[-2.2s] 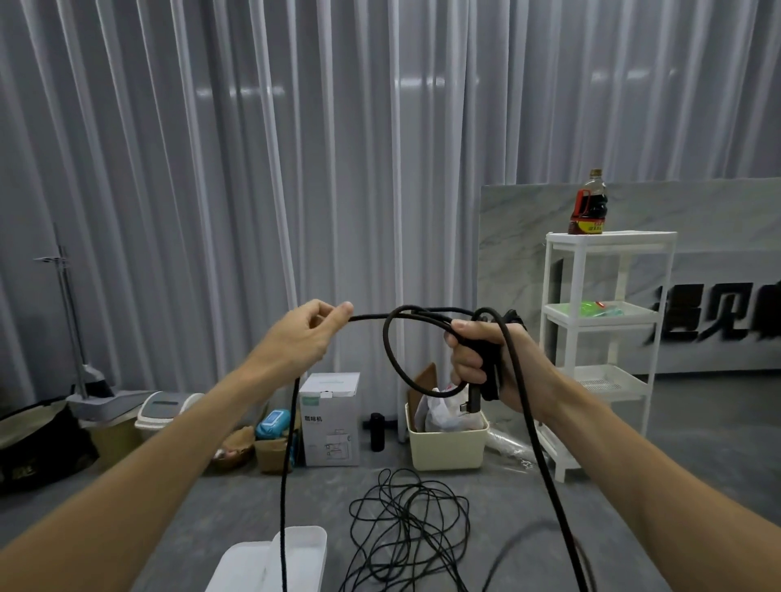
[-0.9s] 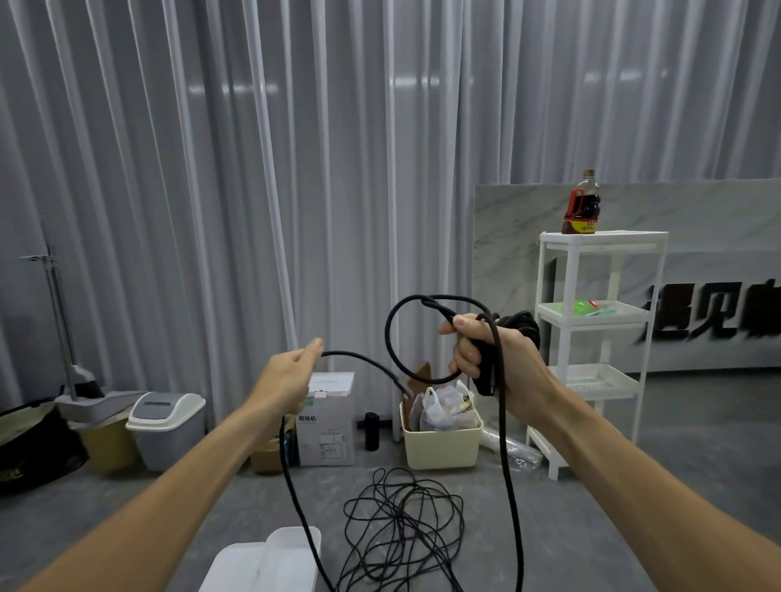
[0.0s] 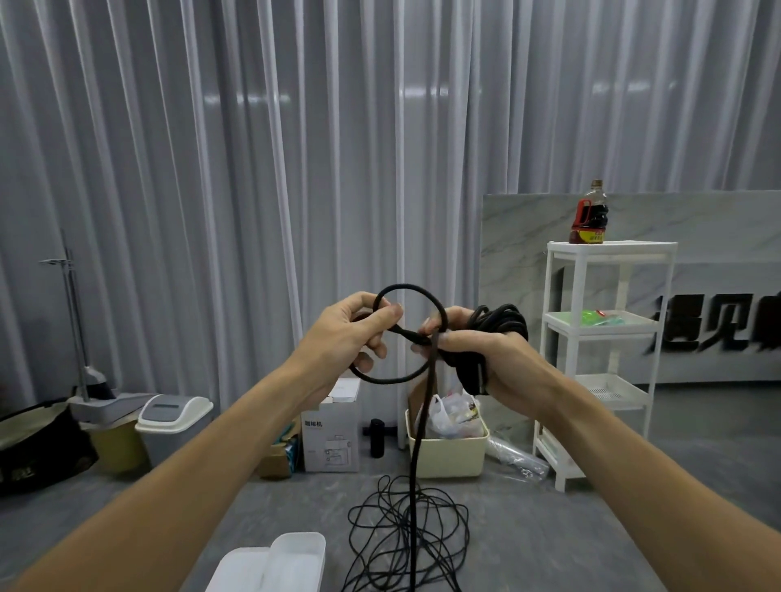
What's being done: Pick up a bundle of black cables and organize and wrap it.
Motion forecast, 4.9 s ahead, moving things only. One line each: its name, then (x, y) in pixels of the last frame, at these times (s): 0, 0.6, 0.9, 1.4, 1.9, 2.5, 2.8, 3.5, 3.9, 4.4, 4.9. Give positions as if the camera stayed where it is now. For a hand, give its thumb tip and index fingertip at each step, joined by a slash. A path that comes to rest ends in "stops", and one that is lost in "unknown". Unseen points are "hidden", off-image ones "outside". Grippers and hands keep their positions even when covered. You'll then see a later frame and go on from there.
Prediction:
thick black cable: (478, 332) (475, 325) (477, 322) (479, 339) (478, 326) (492, 330) (470, 337) (468, 333) (486, 337) (495, 331) (501, 323)
left hand: (402, 308)/(398, 314) (405, 304)/(434, 319) (417, 321)/(410, 348) (288, 280)/(292, 302) (409, 313)/(423, 329) (303, 269)/(287, 299) (302, 268)/(299, 305) (400, 359)/(426, 325) (348, 295)/(347, 319) (354, 327)/(364, 306) (372, 289)/(370, 298)
right hand: (440, 344)/(425, 332) (426, 329)/(408, 322) (427, 327)/(416, 319) (421, 366)/(413, 367) (418, 338)/(416, 350) (436, 351)/(425, 351) (404, 359)/(402, 381) (411, 378)/(415, 372) (434, 376)/(437, 376) (442, 358)/(448, 372) (446, 350)/(454, 362)

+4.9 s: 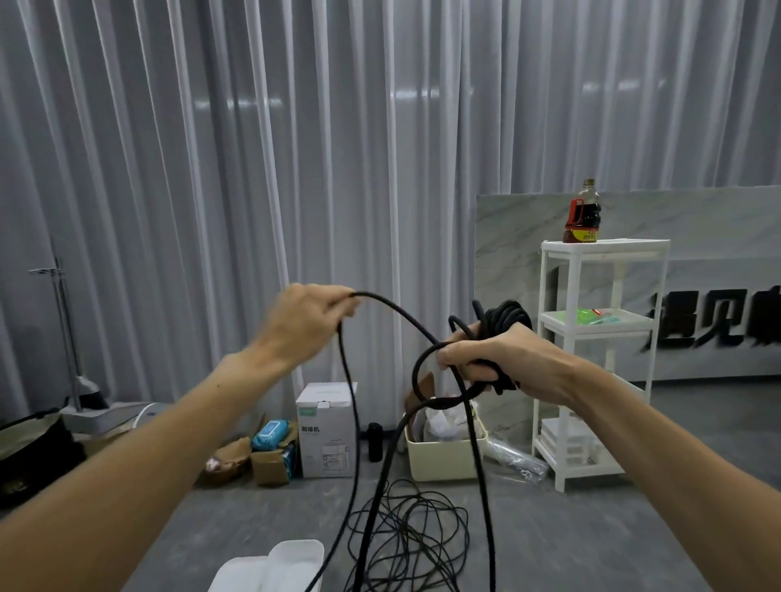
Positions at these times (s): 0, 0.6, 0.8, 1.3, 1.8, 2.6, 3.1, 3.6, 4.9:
thick black cable: (491, 327) (483, 320) (476, 320) (491, 330) (517, 339) (497, 328) (481, 326) (487, 322) (463, 312)
left hand: (360, 294)/(358, 303) (376, 332)/(357, 263) (392, 342)/(416, 260) (372, 324)/(381, 333) (281, 311)/(307, 318) (327, 273)/(332, 296) (418, 329)/(422, 355) (350, 308)/(355, 327) (412, 318)/(404, 342)
right hand: (435, 356)/(443, 368) (423, 355)/(446, 369) (420, 366)/(437, 380) (438, 369)/(440, 373) (462, 376)/(461, 372) (443, 363)/(441, 365) (418, 355)/(418, 366) (424, 351)/(423, 360) (400, 342)/(418, 359)

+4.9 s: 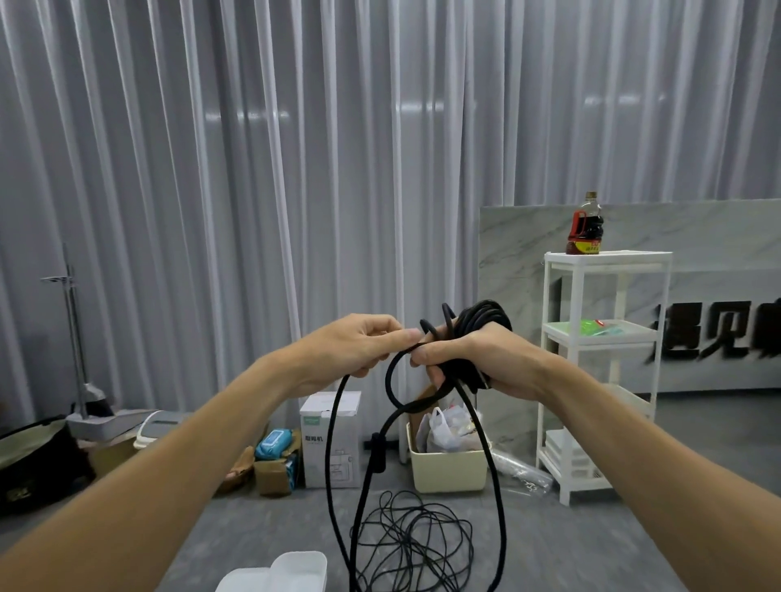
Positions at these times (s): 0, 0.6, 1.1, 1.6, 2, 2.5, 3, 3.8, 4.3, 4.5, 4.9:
thick black cable: (471, 325) (515, 327) (478, 332) (489, 345) (479, 350) (499, 341) (505, 329) (494, 331) (470, 356) (467, 359) (466, 345)
left hand: (422, 330)/(414, 353) (269, 297)/(279, 322) (376, 307)/(376, 335) (348, 314)/(352, 345) (414, 369)/(419, 394) (370, 363)/(357, 394) (400, 381)/(419, 418) (412, 362)/(379, 393) (444, 399)/(419, 347) (441, 378)/(410, 355) (410, 360)/(422, 361)
right hand: (410, 353)/(428, 370) (458, 355)/(455, 360) (415, 364)/(424, 375) (431, 382)/(432, 386) (417, 379)/(417, 393) (434, 364)/(434, 366) (443, 335)/(441, 346) (431, 343)/(428, 359) (438, 314)/(423, 336) (442, 310)/(410, 327) (415, 339)/(399, 333)

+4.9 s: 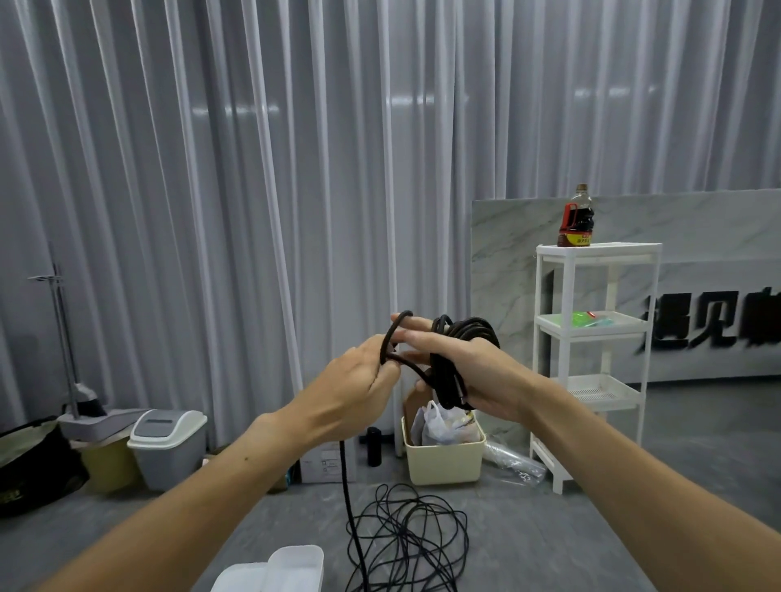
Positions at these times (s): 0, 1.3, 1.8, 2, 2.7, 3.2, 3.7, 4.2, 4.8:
thick black cable: (454, 337) (469, 338) (477, 341) (477, 346) (491, 350) (478, 351) (479, 346) (505, 357) (491, 338)
left hand: (398, 353)/(411, 354) (401, 345)/(391, 363) (371, 337)/(386, 350) (362, 329)/(377, 338) (331, 335)/(321, 327) (368, 343)/(355, 315) (395, 345)/(385, 374) (270, 322)/(283, 344) (443, 347)/(428, 366)
right hand: (402, 332)/(387, 326) (405, 352)/(400, 358) (414, 354)/(423, 357) (416, 363)/(420, 367) (437, 364)/(438, 368) (421, 364)/(425, 373) (426, 361)/(423, 362) (457, 376)/(454, 387) (436, 361)/(436, 376)

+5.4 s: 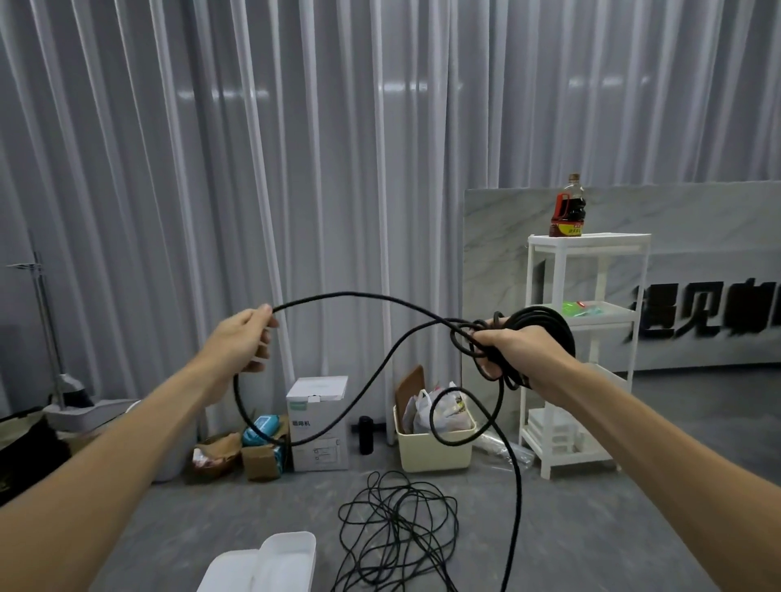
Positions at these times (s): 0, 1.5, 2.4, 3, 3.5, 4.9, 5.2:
thick black cable: (525, 325) (471, 318) (468, 316) (547, 349) (497, 336) (527, 338) (494, 328)
left hand: (267, 302)/(280, 326) (419, 318)/(395, 347) (386, 320)/(371, 365) (288, 304)/(262, 339) (424, 361)/(420, 377) (293, 303)/(281, 331) (377, 326)/(368, 363)
right hand: (474, 340)/(475, 350) (421, 342)/(427, 359) (411, 341)/(413, 355) (499, 361)/(494, 367) (436, 363)/(440, 375) (470, 358)/(476, 367) (432, 354)/(436, 365)

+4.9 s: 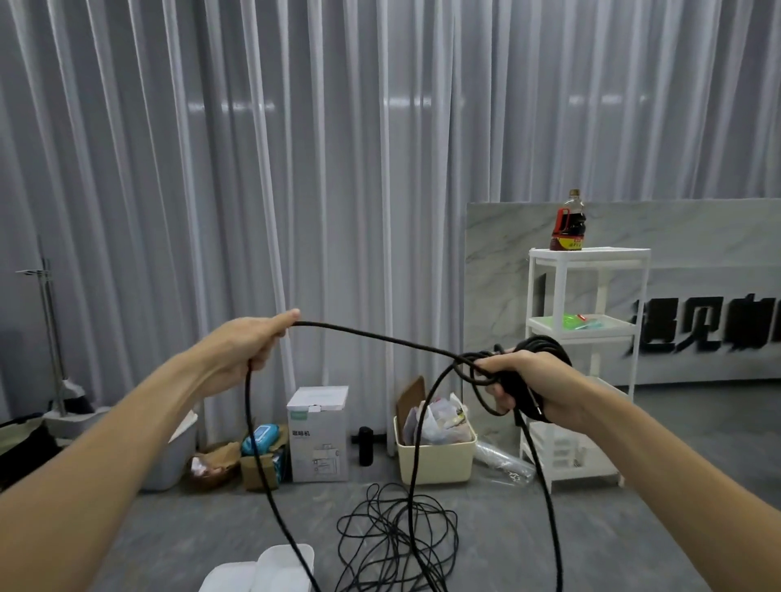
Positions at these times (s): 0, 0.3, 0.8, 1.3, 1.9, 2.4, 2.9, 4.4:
thick black cable: (530, 350) (497, 341) (522, 343) (485, 338) (502, 329) (493, 333) (493, 363) (479, 368)
left hand: (302, 313)/(289, 340) (383, 337)/(374, 373) (320, 318)/(316, 343) (412, 347)/(401, 351) (375, 313)/(387, 340) (386, 329)/(403, 335) (353, 310)/(360, 333) (415, 351)/(416, 350)
right hand: (474, 369)/(479, 379) (437, 365)/(441, 375) (466, 359)/(469, 368) (425, 358)/(428, 372) (440, 344)/(440, 353) (434, 351)/(437, 364) (446, 354)/(452, 364) (437, 351)/(422, 364)

